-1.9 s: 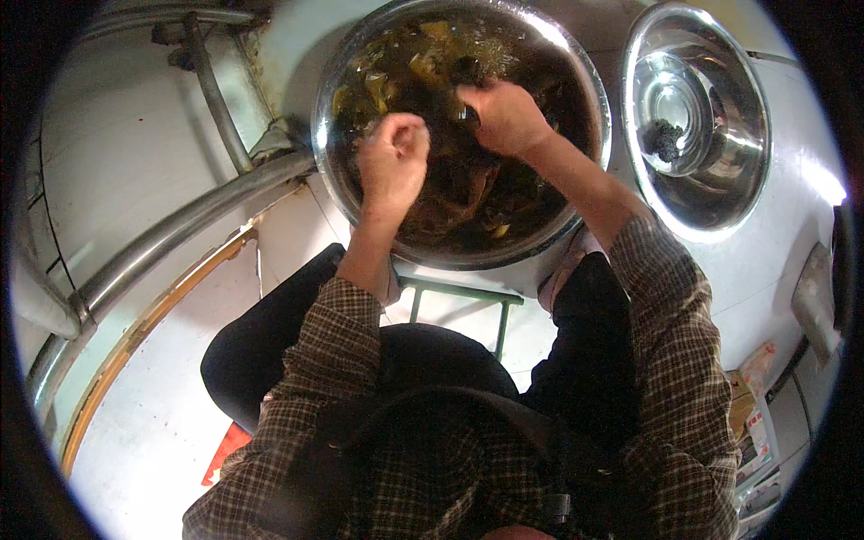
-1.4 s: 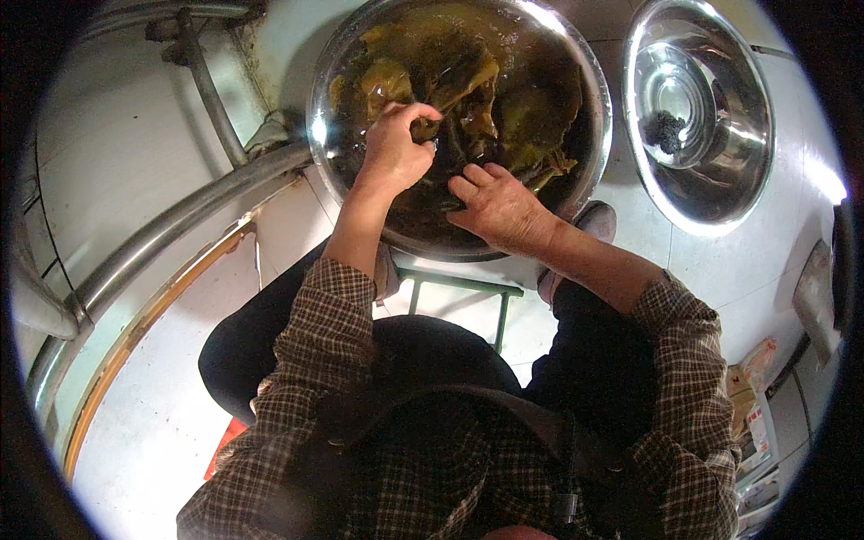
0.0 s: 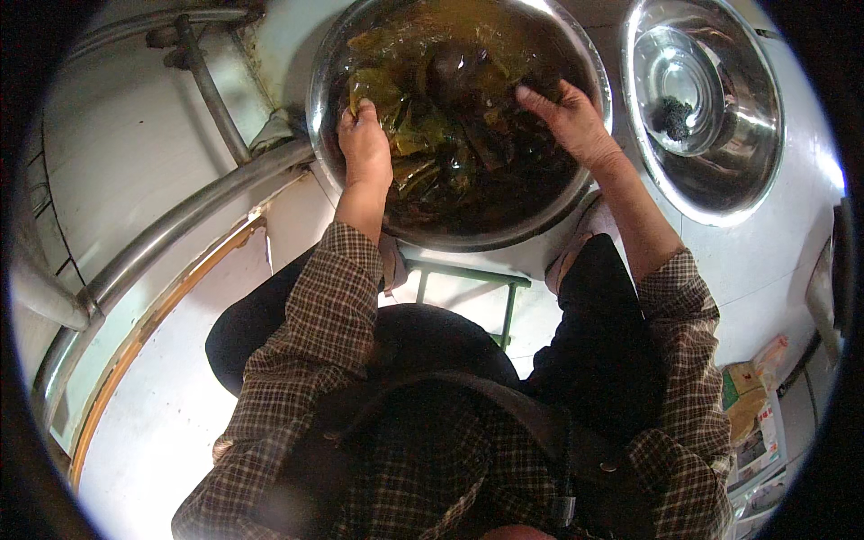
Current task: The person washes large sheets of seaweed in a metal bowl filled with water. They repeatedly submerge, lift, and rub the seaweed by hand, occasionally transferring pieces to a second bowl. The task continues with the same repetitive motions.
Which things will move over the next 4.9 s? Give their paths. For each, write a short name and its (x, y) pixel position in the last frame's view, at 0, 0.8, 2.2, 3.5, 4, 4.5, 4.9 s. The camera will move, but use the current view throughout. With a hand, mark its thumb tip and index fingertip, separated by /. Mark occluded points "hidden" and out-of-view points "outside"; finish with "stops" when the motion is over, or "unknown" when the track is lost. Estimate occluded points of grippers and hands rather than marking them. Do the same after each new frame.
large brown-green seaweed sheet: (445, 108) (476, 106) (467, 100) (469, 115) (458, 110) (462, 99) (460, 70)
left hand: (367, 102)/(358, 103) (461, 105)/(459, 78) (441, 88)/(445, 81) (450, 137)/(445, 98) (471, 115)/(452, 99) (482, 118)/(463, 108) (398, 36)/(399, 53)
right hand: (515, 91)/(512, 84) (507, 118)/(505, 114) (502, 103)/(492, 90) (479, 116)/(484, 86) (470, 103)/(472, 105) (477, 122)/(470, 80) (520, 87)/(507, 80)

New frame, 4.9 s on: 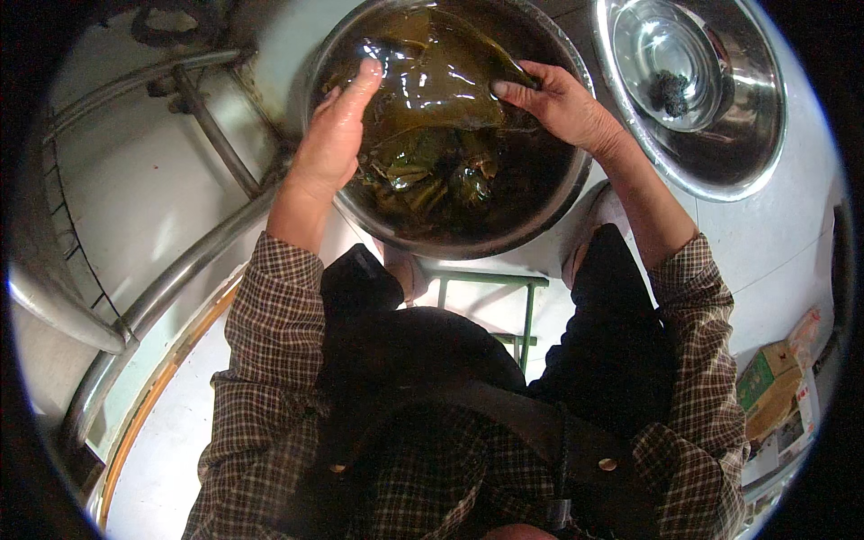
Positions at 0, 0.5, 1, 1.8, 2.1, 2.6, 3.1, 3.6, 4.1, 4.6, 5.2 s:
large brown-green seaweed sheet: (435, 84) (376, 72) (402, 107) (415, 161) (392, 115) (419, 123) (437, 128) (426, 129) (424, 121) (423, 118) (414, 124)
steel wool scrubber: (667, 92) (667, 92) (667, 92) (667, 92) (667, 92) (667, 92) (677, 84) (657, 59) (510, 112) (517, 113) (484, 114)
left hand: (365, 64)/(379, 76) (315, 94)/(309, 62) (342, 128)/(345, 114) (385, 125)/(403, 124) (347, 127)/(344, 115) (374, 137)/(368, 124) (396, 144)/(392, 131) (407, 133)/(409, 122) (404, 138)/(398, 132) (408, 140)/(399, 138) (416, 152)/(422, 145)
right hand: (496, 90)/(486, 84) (492, 93)/(468, 68) (503, 67)/(488, 50) (469, 185)/(464, 171) (514, 104)/(506, 82) (526, 141)/(517, 130) (656, 79)/(671, 65) (622, 71)/(639, 50) (504, 128)/(495, 110) (505, 126)/(498, 111) (471, 134)/(463, 110)

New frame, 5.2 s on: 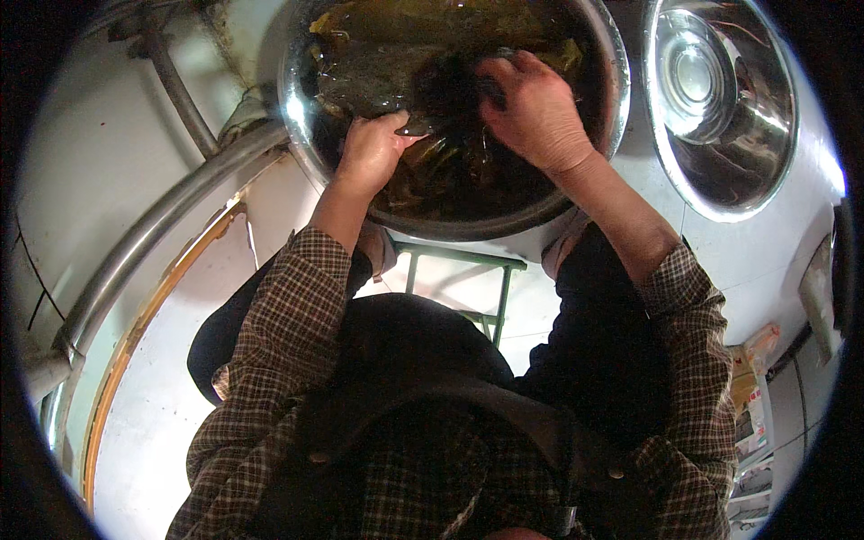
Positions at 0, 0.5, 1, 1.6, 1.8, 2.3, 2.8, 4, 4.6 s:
large brown-green seaweed sheet: (412, 81) (420, 88) (437, 81) (441, 78) (420, 94) (411, 87) (417, 106) (444, 89) (427, 99)
steel wool scrubber: (497, 84) (497, 93) (382, 123) (382, 121) (448, 93) (441, 82) (460, 102) (387, 123) (443, 125)
left hand: (410, 113)/(416, 106) (397, 95)/(408, 98) (349, 92)/(373, 91) (370, 109)/(371, 105) (384, 110)/(389, 108) (369, 73)/(370, 74) (359, 105)/(394, 97) (381, 126)/(406, 120) (388, 120)/(396, 114)
right hand: (483, 103)/(479, 75) (492, 109)/(487, 78) (384, 135)/(381, 104) (388, 128)/(383, 102) (443, 107)/(441, 82) (425, 98)/(425, 72) (448, 111)/(450, 86) (389, 118)/(391, 94) (442, 134)/(430, 117)

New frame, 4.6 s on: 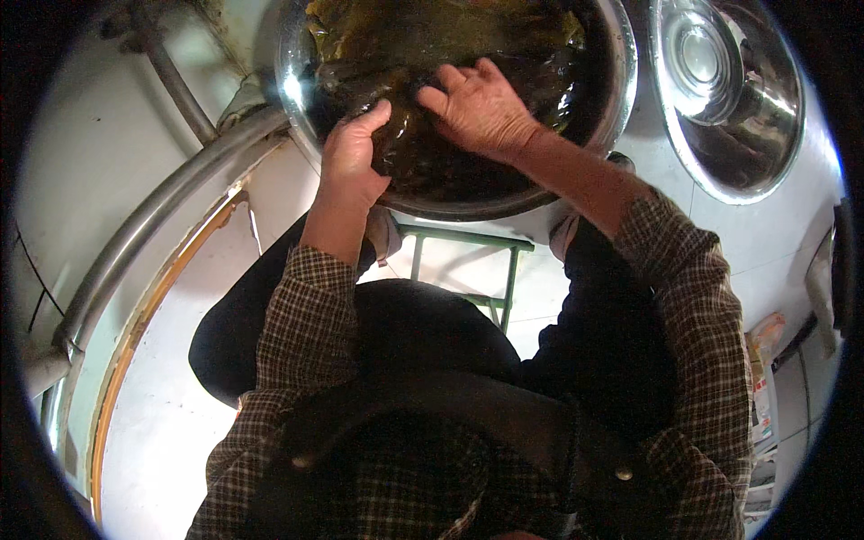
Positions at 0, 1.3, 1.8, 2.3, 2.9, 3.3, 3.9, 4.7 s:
large brown-green seaweed sheet: (425, 78) (431, 81) (420, 82) (421, 98) (372, 94) (450, 85) (466, 87) (442, 93)
steel wool scrubber: (443, 103) (452, 110) (431, 107) (531, 59) (522, 133) (525, 81) hidden hidden
left hand: (385, 101)/(393, 95) (384, 88)/(418, 90) (370, 108)/(400, 103) (345, 77)/(394, 83) (314, 13)/(370, 16) (424, 109)/(442, 111) (402, 72)/(388, 62) (407, 112)/(405, 96)
right hand: (442, 113)/(429, 97) (449, 132)/(433, 118) (424, 124)/(426, 99) (512, 71)/(515, 63) (515, 129)/(466, 61) (511, 101)/(502, 28) (567, 130)/(533, 101) (503, 38)/(488, 14)

